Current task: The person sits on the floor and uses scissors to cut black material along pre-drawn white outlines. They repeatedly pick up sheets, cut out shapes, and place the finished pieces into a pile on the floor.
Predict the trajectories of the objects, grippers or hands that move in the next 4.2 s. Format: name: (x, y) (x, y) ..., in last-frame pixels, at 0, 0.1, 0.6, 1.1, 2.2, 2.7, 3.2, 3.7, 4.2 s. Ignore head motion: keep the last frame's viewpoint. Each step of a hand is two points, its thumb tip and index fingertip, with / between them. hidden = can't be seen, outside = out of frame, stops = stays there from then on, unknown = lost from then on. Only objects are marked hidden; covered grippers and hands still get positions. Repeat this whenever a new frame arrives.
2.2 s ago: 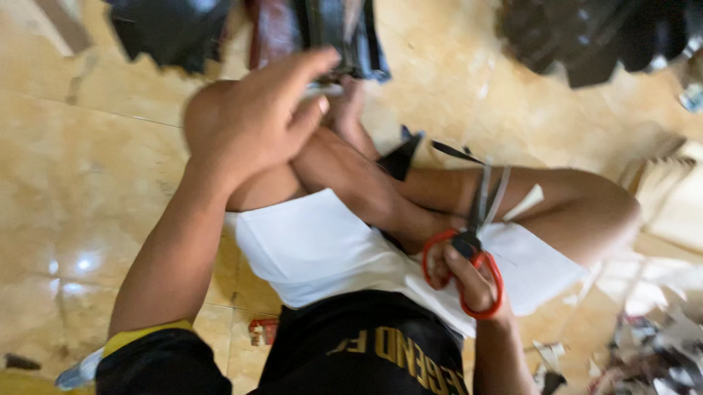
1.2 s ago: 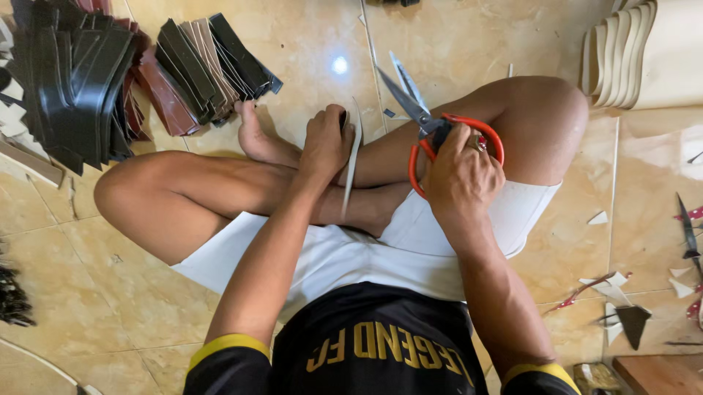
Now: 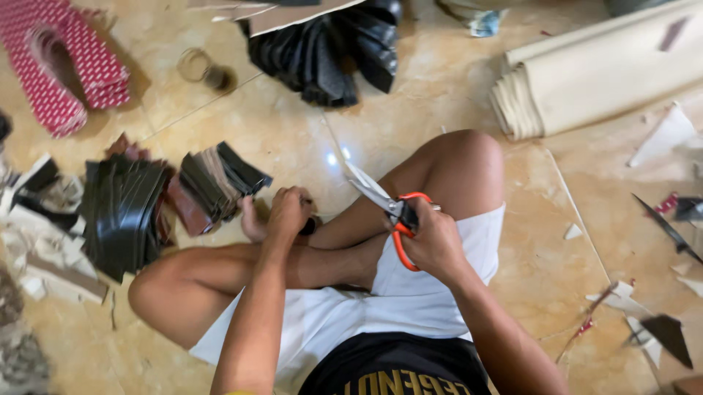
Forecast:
red-handled scissors: (402, 212) (394, 208) (388, 212) (593, 270) (512, 204) (489, 44) outside outside outside
left hand: (307, 203)/(308, 196) (309, 204)/(307, 196) (368, 204)/(363, 201) (552, 253)/(563, 224) outside outside unknown
right hand: (388, 225)/(405, 208) (386, 220)/(401, 203) (378, 231)/(396, 208) (537, 269)/(558, 266) (528, 147)/(551, 138) (527, 81)/(559, 75) outside outside outside

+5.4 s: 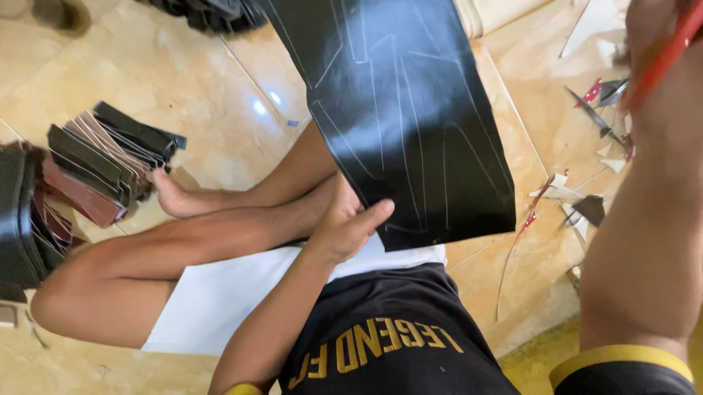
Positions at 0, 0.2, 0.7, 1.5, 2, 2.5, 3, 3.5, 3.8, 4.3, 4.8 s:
red-handled scissors: (672, 49) (548, 226) (466, 286) (459, 279) (448, 263) (442, 237) (435, 234) (431, 221) (422, 203) (431, 216) (452, 206)
large black sheet with white outlines: (401, 121) (391, 132) (423, 150) (396, 154) (389, 148) (397, 142) (387, 135) (379, 131) (370, 115) (366, 111) (382, 105)
left hand: (394, 201)/(367, 136) (402, 188)/(387, 142) (428, 214)/(428, 175) (414, 224)/(413, 197) (416, 220)/(411, 185) (409, 204)/(407, 178) (386, 172)/(366, 135) (363, 156)/(346, 129) (363, 156)/(346, 112) (371, 167)/(360, 123) (380, 193)/(382, 137)
right hand: (614, 80)/(602, 102) (528, 240)/(525, 254) (456, 303)/(449, 283) (451, 293)/(461, 297) (439, 276)/(449, 280) (434, 253)/(427, 244) (431, 249)/(428, 245) (419, 230)/(422, 244) (417, 215)/(415, 215) (429, 229)/(423, 232) (433, 223)/(434, 227)

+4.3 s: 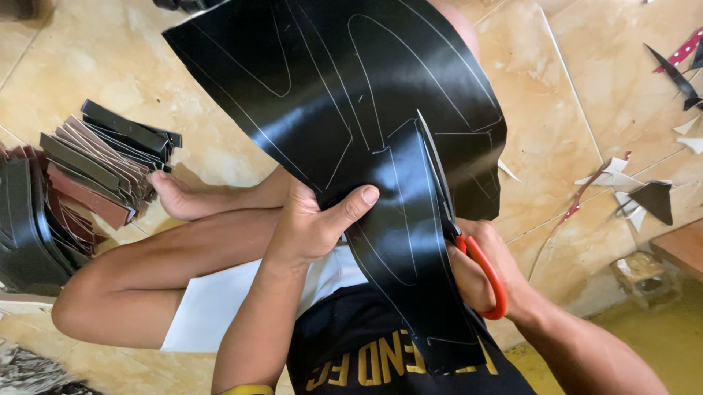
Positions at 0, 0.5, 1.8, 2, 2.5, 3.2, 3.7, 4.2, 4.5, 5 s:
red-handled scissors: (454, 230) (476, 232) (437, 264) (428, 250) (446, 275) (440, 262) (489, 269) (413, 269) (417, 264) (563, 199)
large black sheet with white outlines: (368, 126) (377, 132) (278, 212) (271, 111) (370, 126) (372, 145) (388, 161) (373, 184) (387, 177) (382, 159)
left hand: (374, 194)/(361, 141) (377, 243)/(379, 176) (295, 348)/(276, 142) (381, 347)/(312, 157) (381, 209)/(365, 162) (382, 227)/(370, 168) (379, 255)/(374, 168) (361, 250)/(363, 232) (362, 251)/(360, 237) (245, 196)/(223, 147)
right hand: (449, 248)/(444, 247) (450, 254)/(453, 254) (412, 284)/(402, 301) (399, 268)/(394, 279) (428, 295)/(423, 307) (414, 287)/(424, 293) (472, 301)/(496, 288) (405, 301)/(396, 299) (398, 276)/(397, 289) (517, 210)/(496, 224)

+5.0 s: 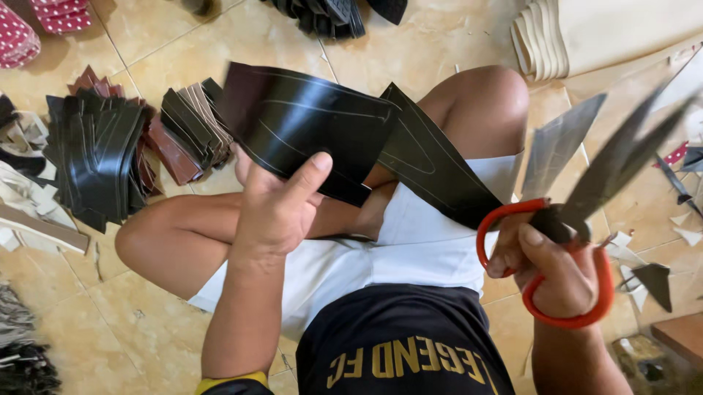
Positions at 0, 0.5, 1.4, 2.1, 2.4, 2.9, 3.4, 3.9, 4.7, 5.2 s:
red-handled scissors: (562, 225) (401, 256) (384, 234) (388, 222) (388, 215) (381, 211) (385, 235) (421, 270) (449, 274) (425, 262)
black forked cut-out piece: (311, 126) (290, 116) (305, 121) (305, 121) (290, 115) (301, 130) (330, 184) (322, 283) (345, 216) (325, 222)
left hand: (327, 167)/(317, 128) (310, 182)/(290, 120) (325, 198)/(302, 122) (313, 177)/(279, 126) (316, 182)/(281, 132) (317, 184)/(276, 122) (278, 212)/(219, 165) (308, 280)/(325, 198) (340, 252)/(300, 180) (315, 213)/(271, 166)
right hand: (527, 230)/(507, 241) (386, 271)/(386, 253) (359, 244)/(369, 238) (372, 240)/(378, 234) (374, 236)/(382, 233) (359, 231)/(368, 217) (395, 250)/(378, 245) (418, 299)/(426, 298) (415, 287)/(401, 280) (386, 263)/(380, 247)

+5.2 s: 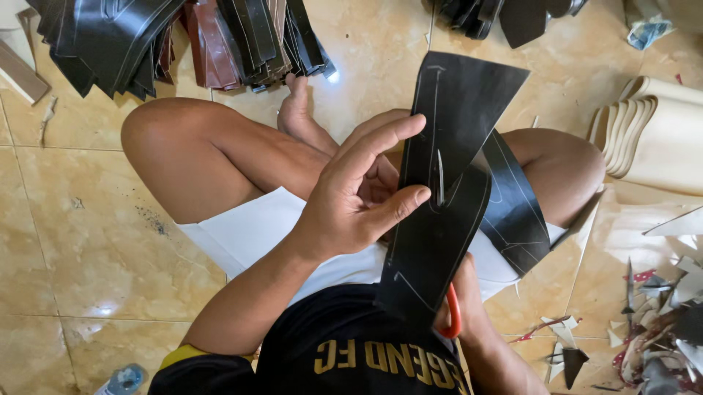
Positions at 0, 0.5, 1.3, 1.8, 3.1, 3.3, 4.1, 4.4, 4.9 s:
red-handled scissors: (449, 285) (452, 271) (460, 244) (485, 228) (437, 262) (438, 250) (437, 251) (449, 243) (439, 240)
black forked cut-out piece: (437, 214) (444, 216) (392, 245) (402, 234) (400, 111) (411, 121) (426, 139) (435, 156) (418, 182)
left hand: (424, 197)/(418, 125) (430, 198)/(425, 126) (382, 221)/(420, 178) (382, 180)/(356, 97) (419, 170)/(397, 84) (422, 184)/(407, 95) (431, 180)/(424, 124) (439, 186)/(432, 158) (421, 193)/(412, 192)
right hand: (410, 268)/(407, 248) (421, 218)/(411, 210) (437, 255)/(433, 237) (469, 238)/(436, 232) (413, 267)/(411, 260) (417, 258)/(423, 249) (422, 248)/(418, 275) (430, 234)/(421, 248) (423, 250)/(423, 231)

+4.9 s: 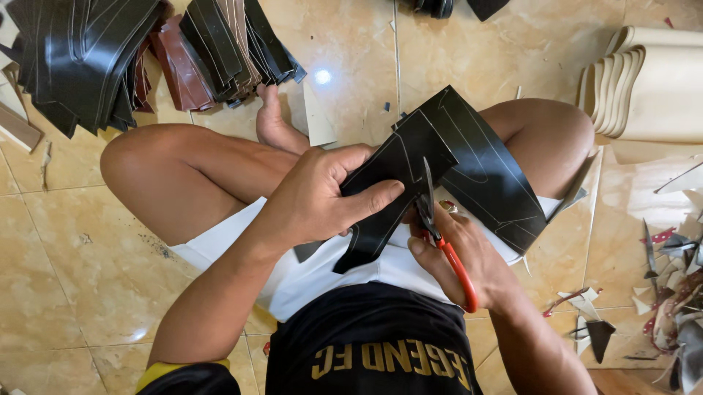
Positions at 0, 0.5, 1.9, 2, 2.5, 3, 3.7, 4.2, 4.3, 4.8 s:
red-handled scissors: (433, 230) (422, 227) (408, 218) (411, 219) (419, 219) (454, 212) (564, 276) (542, 355) (505, 355) (455, 278)
large black sheet with white outlines: (489, 170) (489, 170) (489, 170) (489, 170) (489, 170) (489, 170) (497, 176) (619, 218) (539, 198) (461, 215)
black forked cut-out piece: (395, 176) (378, 202) (325, 109) (326, 110) (328, 124) (14, 54) hidden hidden hidden hidden
left hand: (397, 187)/(393, 186) (389, 204)/(388, 194) (326, 143)/(317, 99) (326, 144)/(318, 101) (325, 156)/(322, 114) (12, 8)/(11, 3) (469, 193)/(466, 188) (550, 251)/(580, 237) (498, 229)/(524, 204) (426, 237)/(462, 249)
right hand: (417, 243)/(416, 223) (413, 241)/(415, 240) (396, 229)/(397, 229) (399, 233)/(404, 233) (412, 229)/(427, 238) (435, 221)/(443, 233) (545, 269)/(546, 275) (518, 336)/(506, 330) (486, 342)/(479, 338) (442, 289)/(426, 293)

